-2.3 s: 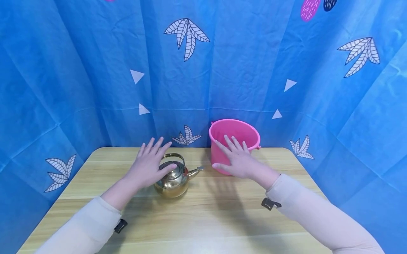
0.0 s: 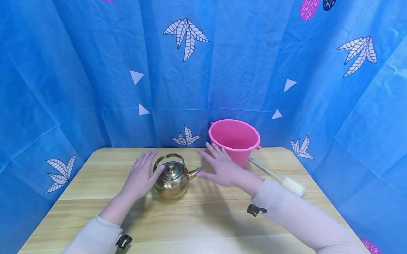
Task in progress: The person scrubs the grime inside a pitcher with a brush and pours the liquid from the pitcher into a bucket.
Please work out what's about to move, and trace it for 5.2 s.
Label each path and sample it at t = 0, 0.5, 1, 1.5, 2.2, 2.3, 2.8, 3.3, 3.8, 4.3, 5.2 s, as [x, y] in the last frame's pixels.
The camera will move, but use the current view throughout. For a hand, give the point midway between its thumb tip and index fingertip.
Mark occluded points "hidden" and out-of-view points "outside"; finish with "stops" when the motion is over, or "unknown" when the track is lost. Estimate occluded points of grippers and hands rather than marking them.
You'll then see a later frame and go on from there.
left hand: [156, 159] [155, 159] [153, 160] [151, 160] [151, 161] [150, 162] [152, 163] [152, 164] stops

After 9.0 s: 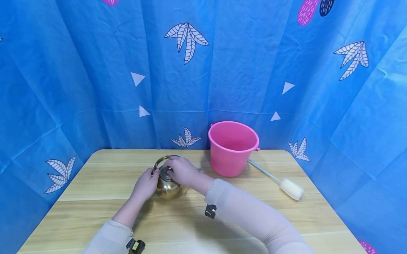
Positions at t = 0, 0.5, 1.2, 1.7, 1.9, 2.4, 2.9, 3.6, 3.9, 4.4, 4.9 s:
round brass teapot lid with knob: [170, 172] [170, 172] [170, 171] [171, 170] [171, 170] [172, 170] [175, 171] [179, 172] [182, 172] [186, 175] [192, 177]
right hand: [163, 170] [163, 170] [164, 168] [165, 167] [166, 167] [166, 167] [168, 168] [173, 170] [176, 170] [180, 172] [186, 174]

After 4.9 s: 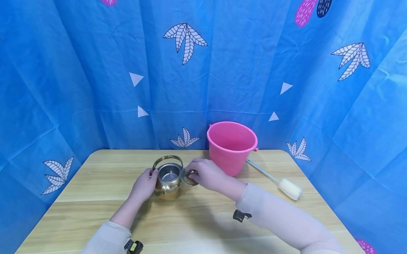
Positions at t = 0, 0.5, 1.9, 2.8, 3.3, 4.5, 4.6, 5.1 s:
round brass teapot lid with knob: [190, 177] [196, 180] [208, 189] [215, 193] [219, 195] [227, 201] [227, 201] [230, 204]
right hand: [184, 175] [189, 179] [202, 188] [210, 191] [215, 194] [223, 199] [224, 200] [227, 203]

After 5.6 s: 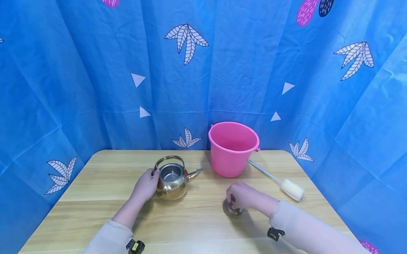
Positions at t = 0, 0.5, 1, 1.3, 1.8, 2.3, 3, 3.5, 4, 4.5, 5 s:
right hand: [231, 206] [232, 207] [231, 208] [231, 208] [230, 205] [226, 200] [221, 196] [215, 195] [211, 193] [205, 190] [199, 187]

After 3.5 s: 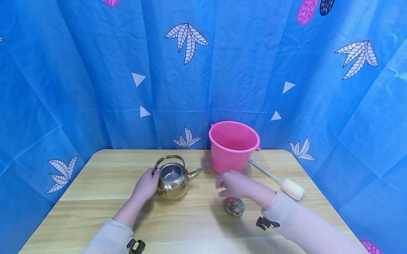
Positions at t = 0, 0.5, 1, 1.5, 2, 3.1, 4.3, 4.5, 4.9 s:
right hand: [216, 194] [211, 192] [205, 189] [199, 186] [194, 184] [184, 180] [175, 179] stops

